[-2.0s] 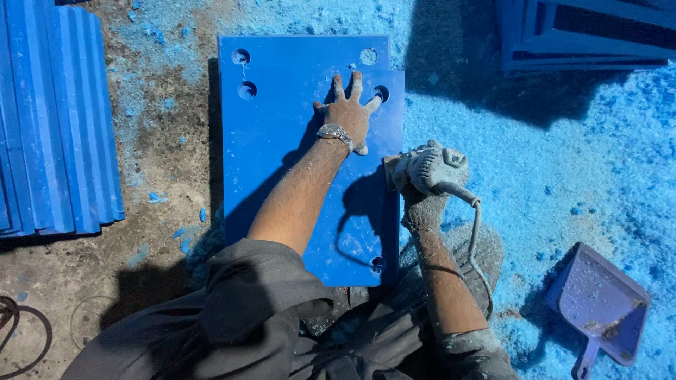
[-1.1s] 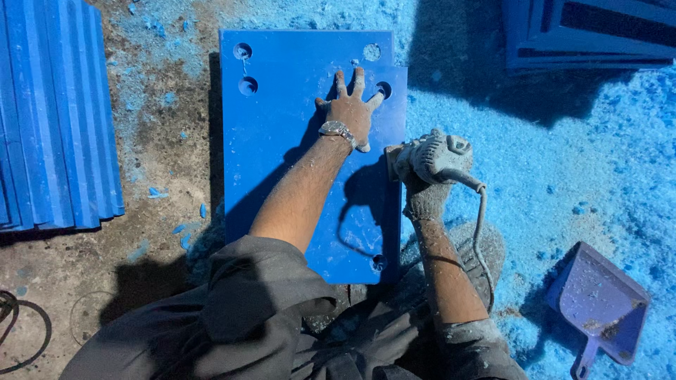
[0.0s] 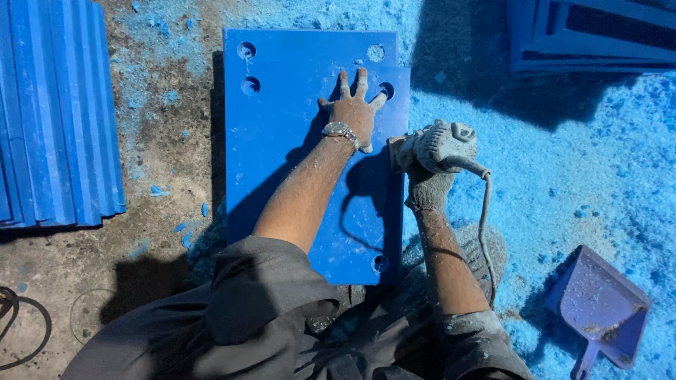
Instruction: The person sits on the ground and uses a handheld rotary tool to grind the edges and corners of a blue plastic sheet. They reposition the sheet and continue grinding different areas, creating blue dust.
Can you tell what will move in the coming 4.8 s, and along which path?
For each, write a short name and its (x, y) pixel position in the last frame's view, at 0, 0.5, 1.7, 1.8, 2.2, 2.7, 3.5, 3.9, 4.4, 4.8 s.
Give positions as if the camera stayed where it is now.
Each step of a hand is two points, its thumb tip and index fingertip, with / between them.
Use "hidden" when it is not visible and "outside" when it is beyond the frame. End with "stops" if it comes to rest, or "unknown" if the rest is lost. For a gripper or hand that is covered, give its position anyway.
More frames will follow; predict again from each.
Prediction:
grey corded rotary tool: (434, 148) (436, 143) (440, 131) (440, 130) (441, 125) (444, 118) (445, 110) (445, 105) (447, 100) (448, 96)
left hand: (371, 155)/(386, 98) (370, 151)/(385, 100) (364, 131)/(388, 99) (363, 135)/(386, 102) (360, 128)/(388, 100) (362, 126)/(389, 97) (360, 133)/(388, 102) (360, 127)/(387, 101) (356, 122)/(386, 105) (373, 141)/(385, 113)
right hand: (407, 152)/(422, 139) (407, 146)/(424, 134) (411, 133)/(425, 124) (412, 132)/(424, 124) (412, 130)/(428, 115) (414, 122)/(424, 117) (417, 115)/(427, 107) (416, 112)/(427, 100) (417, 106)/(429, 96) (418, 99)/(429, 93)

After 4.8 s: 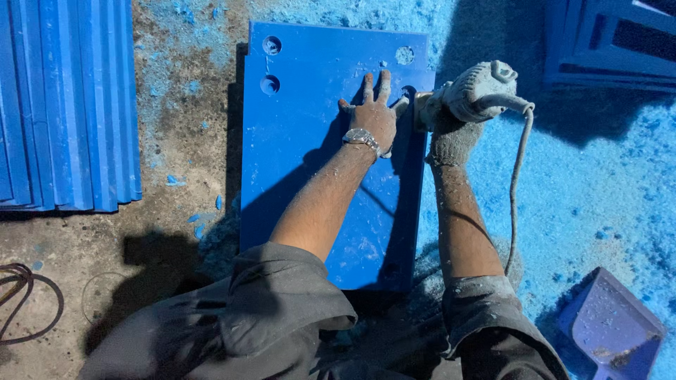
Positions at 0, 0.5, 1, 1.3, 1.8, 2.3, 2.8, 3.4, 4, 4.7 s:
grey corded rotary tool: (469, 97) (469, 92) (470, 84) (472, 82) (474, 76) (476, 69) (477, 65) (477, 57) (483, 51) (477, 93)
left hand: (389, 139)/(403, 111) (387, 127)/(385, 136) (384, 148)/(383, 138) (385, 145)/(385, 138) (384, 129)/(387, 135) (391, 131)/(405, 116) (397, 124)/(390, 126) (384, 149)/(403, 120) (391, 137)/(409, 112) (385, 142)/(392, 142)
right hand: (438, 99)/(449, 94) (437, 93)/(459, 84) (439, 88)/(455, 80) (438, 87)/(461, 77) (439, 82)/(467, 70) (445, 76)/(470, 66) (443, 74)/(471, 62) (445, 66)/(475, 56) (452, 54)/(479, 50) (449, 94)/(458, 94)

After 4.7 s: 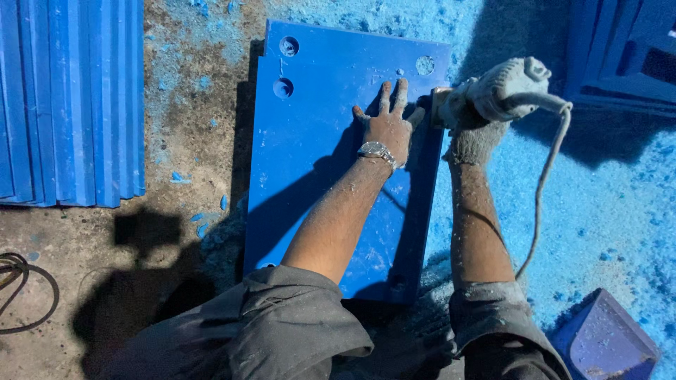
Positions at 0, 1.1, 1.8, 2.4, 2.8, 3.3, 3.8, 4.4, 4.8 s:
blue plastic sheet with corner holes: (342, 184) (335, 176) (339, 158) (321, 134) (331, 138) stops
left hand: (394, 140)/(401, 141) (423, 154)/(410, 101) (418, 209)/(441, 161) (363, 229)/(403, 197) (387, 218)/(406, 197) (383, 232)/(411, 190) (377, 218)/(412, 195) (380, 209)/(413, 197) (377, 212)/(414, 198)

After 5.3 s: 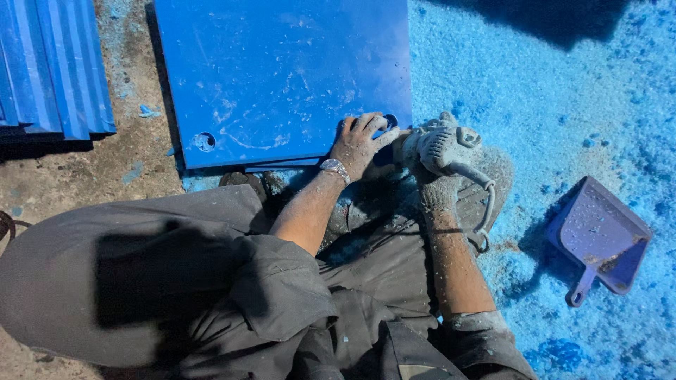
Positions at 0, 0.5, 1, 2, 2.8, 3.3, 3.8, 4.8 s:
left hand: (367, 147)/(399, 130) (365, 152)/(392, 126) (368, 168)/(383, 136) (394, 149)/(386, 139) (394, 150)/(383, 137) (398, 153)/(377, 131) (394, 154)/(370, 147) (390, 156)/(386, 146)

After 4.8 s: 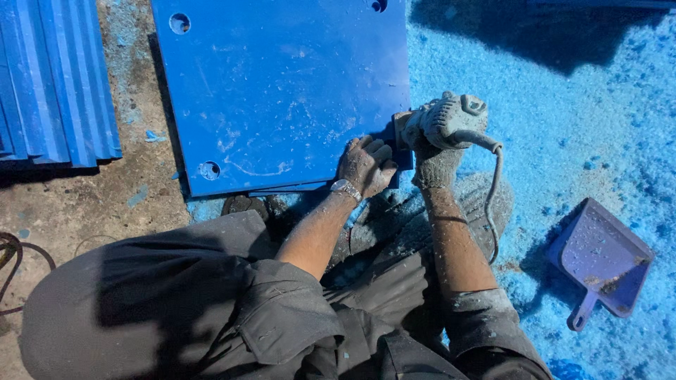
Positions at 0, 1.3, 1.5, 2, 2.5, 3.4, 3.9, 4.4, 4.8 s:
grey corded rotary tool: (444, 122) (445, 108) (446, 105) (447, 100) (447, 94) (447, 81) (448, 74) (449, 67) (449, 62)
right hand: (415, 131)/(430, 119) (415, 117)/(429, 105) (415, 115)/(428, 104) (415, 105)/(428, 95) (415, 102)/(429, 91) (417, 89)/(437, 79) (413, 82)/(431, 71) (421, 77)/(435, 67) (420, 74)/(431, 62)

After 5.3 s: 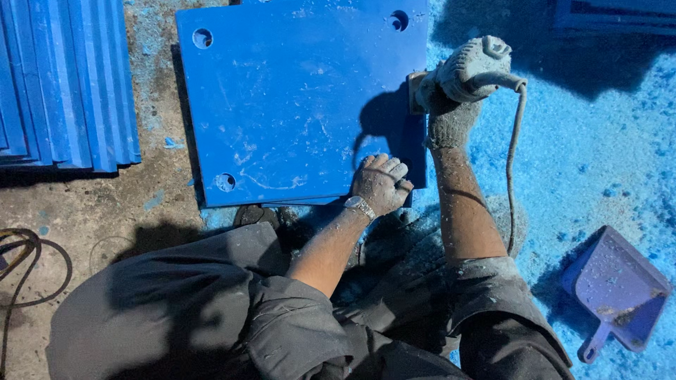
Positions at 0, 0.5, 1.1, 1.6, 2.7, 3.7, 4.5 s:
grey corded rotary tool: (463, 75) (463, 69) (466, 62) (464, 58) (453, 122) (456, 147) (463, 143)
blue plastic sheet with corner holes: (307, 103) (307, 104) (309, 105) (309, 107) (308, 131) (314, 144) (315, 141)
left hand: (408, 184)/(403, 172) (409, 187)/(403, 176) (408, 190)/(403, 179) (410, 190)/(405, 174) (393, 230)/(388, 214) (394, 135)/(398, 60) (396, 133)/(404, 58)
right hand: (429, 84)/(446, 70) (431, 81)/(446, 68) (432, 73)/(449, 59) (429, 67)/(446, 57) (429, 129)/(437, 122) (430, 151)/(439, 149) (432, 145)/(444, 141)

